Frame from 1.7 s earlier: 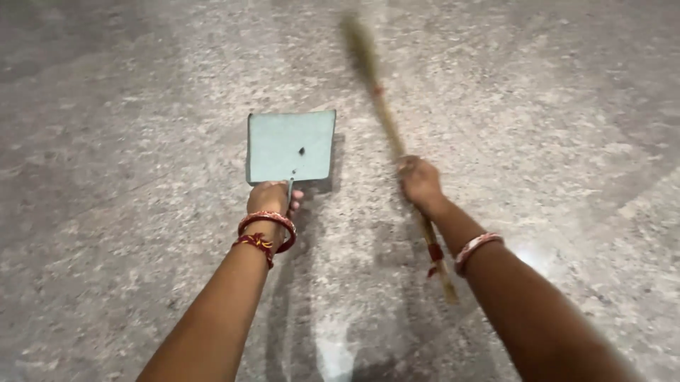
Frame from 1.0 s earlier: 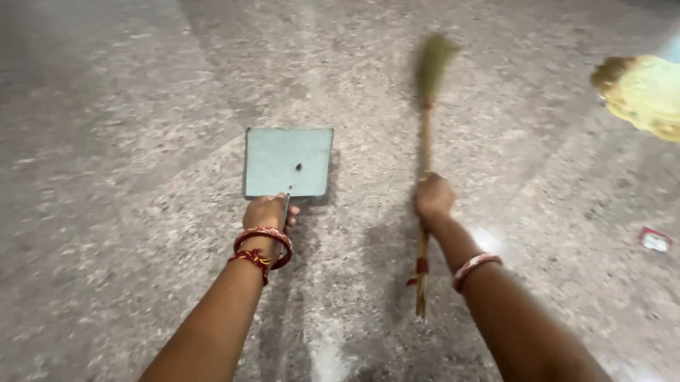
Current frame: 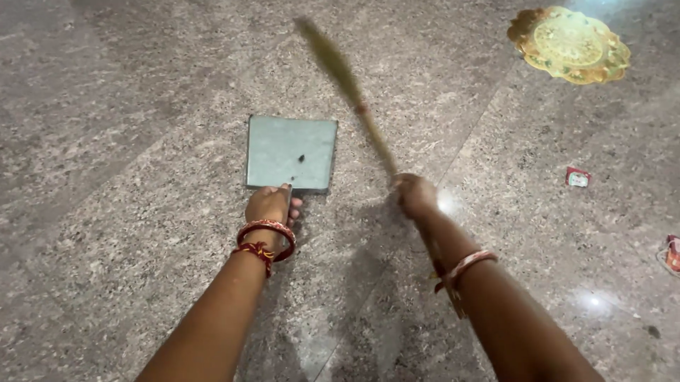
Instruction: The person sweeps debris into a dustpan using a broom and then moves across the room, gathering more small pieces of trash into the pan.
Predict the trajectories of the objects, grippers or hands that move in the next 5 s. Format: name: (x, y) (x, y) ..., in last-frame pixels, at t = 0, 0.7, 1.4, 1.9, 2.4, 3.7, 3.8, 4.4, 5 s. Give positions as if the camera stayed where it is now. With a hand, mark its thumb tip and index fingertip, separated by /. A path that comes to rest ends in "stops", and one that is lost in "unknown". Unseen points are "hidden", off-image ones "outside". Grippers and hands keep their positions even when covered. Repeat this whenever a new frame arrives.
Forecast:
pale blue-green dustpan: (291, 155) (299, 152) (286, 151) (275, 149) (275, 144) (191, 118) (188, 117) (157, 121) (148, 116)
grass broom with red bindings: (386, 159) (397, 167) (369, 175) (354, 186) (345, 175) (306, 144) (262, 150) (231, 166) (186, 182)
left hand: (286, 186)/(291, 197) (294, 185)/(298, 193) (281, 181)/(285, 194) (270, 180)/(276, 194) (267, 175)/(271, 187) (187, 144)/(193, 158) (186, 145)/(192, 157) (155, 158)/(164, 161) (151, 154)/(162, 159)
right hand: (400, 183)/(393, 181) (410, 201)/(412, 187) (387, 199)/(386, 192) (379, 214)/(375, 211) (361, 193)/(358, 188) (299, 157)/(304, 146) (272, 173)/(269, 149) (241, 189)/(248, 169) (218, 209)/(222, 196)

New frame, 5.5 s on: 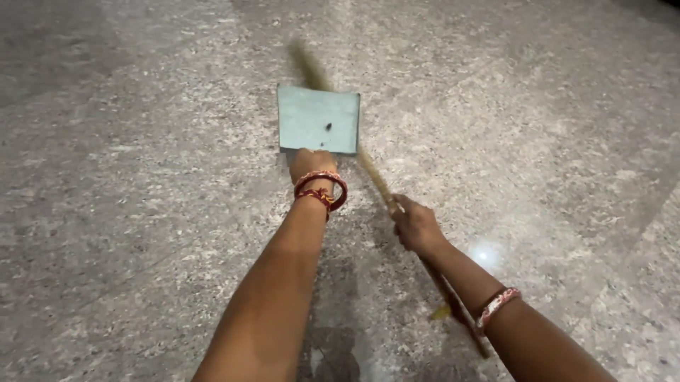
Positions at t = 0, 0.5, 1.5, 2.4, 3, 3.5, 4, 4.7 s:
pale blue-green dustpan: (319, 121) (314, 121) (285, 120) (287, 127) (319, 117) (349, 103) (357, 90) (317, 78)
grass broom with red bindings: (385, 191) (381, 174) (345, 151) (356, 117) (388, 108) (419, 120) (419, 132) (422, 109)
left hand: (317, 155)/(316, 163) (317, 155)/(320, 163) (298, 149)/(298, 156) (289, 157)/(297, 162) (314, 146)/(320, 150) (341, 132)/(347, 139) (349, 114)/(355, 127) (318, 104)/(323, 116)
right hand: (395, 203)/(395, 199) (389, 195)/(388, 188) (346, 158)/(346, 161) (359, 126)/(359, 131) (382, 116)/(379, 124) (418, 133)/(412, 134) (424, 145)/(421, 145) (420, 118)/(419, 125)

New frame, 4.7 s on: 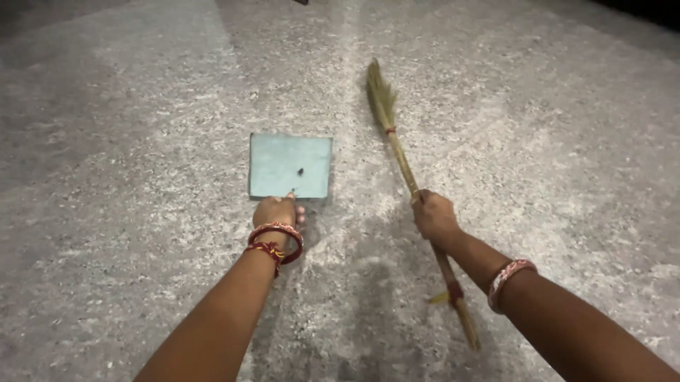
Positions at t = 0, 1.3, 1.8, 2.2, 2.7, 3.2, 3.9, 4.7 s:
pale blue-green dustpan: (290, 167) (230, 145) (214, 143) (198, 150) (168, 161) (127, 177) (123, 179) (150, 170)
grass broom with red bindings: (413, 189) (310, 203) (296, 200) (307, 175) (270, 179) (220, 194) (246, 177) (312, 160)
left hand: (291, 195)/(298, 207) (237, 169)/(245, 183) (227, 167)/(232, 179) (221, 178)/(223, 184) (182, 184)/(190, 189) (138, 201)/(150, 209) (131, 206)/(142, 212) (152, 197)/(163, 204)
right hand: (411, 200)/(411, 206) (328, 224)/(327, 211) (318, 222)/(321, 211) (312, 185)/(317, 182) (282, 189)/(286, 187) (237, 202)/(239, 196) (255, 191)/(256, 190) (308, 173)/(309, 175)

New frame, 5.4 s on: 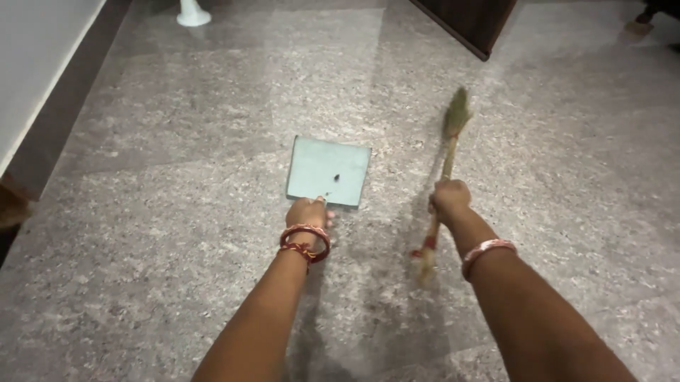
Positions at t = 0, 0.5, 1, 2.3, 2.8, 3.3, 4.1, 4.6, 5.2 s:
pale blue-green dustpan: (328, 173) (366, 149) (391, 146) (412, 149) (399, 144) (363, 128) (342, 123) (332, 122) (299, 121)
grass broom with red bindings: (445, 178) (450, 190) (432, 197) (503, 212) (469, 203) (422, 197) (435, 181) (408, 188) (405, 177)
left hand: (320, 199)/(327, 212) (352, 172)/(359, 186) (371, 167)/(377, 180) (403, 168)/(402, 178) (388, 162)/(389, 173) (355, 149)/(357, 163) (335, 151)/(341, 156) (327, 150)/(333, 158) (308, 148)/(308, 152)
right hand: (431, 187)/(431, 189) (443, 200)/(439, 205) (422, 206)/(419, 212) (494, 221)/(491, 225) (470, 219)/(466, 219) (438, 224)/(436, 220) (430, 186)/(429, 198) (409, 202)/(405, 203) (401, 188)/(404, 188)

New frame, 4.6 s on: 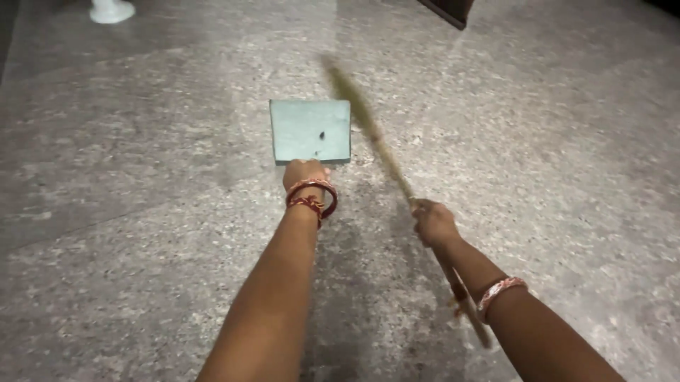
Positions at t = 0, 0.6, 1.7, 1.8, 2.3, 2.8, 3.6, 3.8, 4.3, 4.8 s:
pale blue-green dustpan: (311, 132) (272, 135) (209, 151) (198, 151) (172, 160) (133, 173) (177, 163) (194, 159) (205, 146) (242, 137)
grass broom with red bindings: (406, 191) (401, 180) (303, 169) (268, 185) (266, 177) (232, 178) (283, 165) (298, 160) (289, 150) (351, 112)
left hand: (312, 165)/(320, 171) (289, 165)/(289, 169) (218, 180)/(227, 189) (207, 183)/(214, 189) (187, 188)/(199, 195) (147, 199)/(160, 209) (189, 189)/(199, 200) (202, 187)/(209, 197) (207, 175)/(219, 187) (242, 163)/(252, 174)
right hand: (410, 207)/(405, 208) (400, 193)/(401, 191) (307, 185)/(306, 178) (283, 198)/(281, 193) (275, 191)/(271, 187) (235, 191)/(237, 193) (294, 184)/(293, 179) (311, 178)/(305, 179) (299, 154)/(298, 162) (348, 119)/(346, 122)

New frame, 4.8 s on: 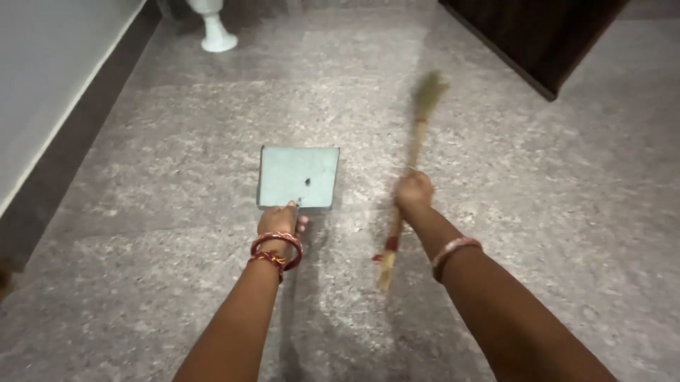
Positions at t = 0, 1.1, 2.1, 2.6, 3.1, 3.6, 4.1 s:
pale blue-green dustpan: (299, 178) (363, 134) (395, 148) (386, 130) (369, 111) (341, 112) (342, 116)
grass broom with red bindings: (411, 170) (432, 181) (440, 188) (451, 195) (434, 184) (408, 170) (401, 155)
left hand: (292, 202)/(299, 214) (343, 153)/(351, 170) (380, 166)/(385, 182) (383, 150)/(386, 167) (370, 132)/(370, 144) (343, 130)/(346, 145) (351, 138)/(351, 144)
right hand: (407, 176)/(403, 178) (416, 190)/(412, 191) (442, 198)/(438, 203) (458, 208)/(454, 208) (441, 203)/(438, 200) (409, 181)/(409, 181) (403, 163)/(404, 162)

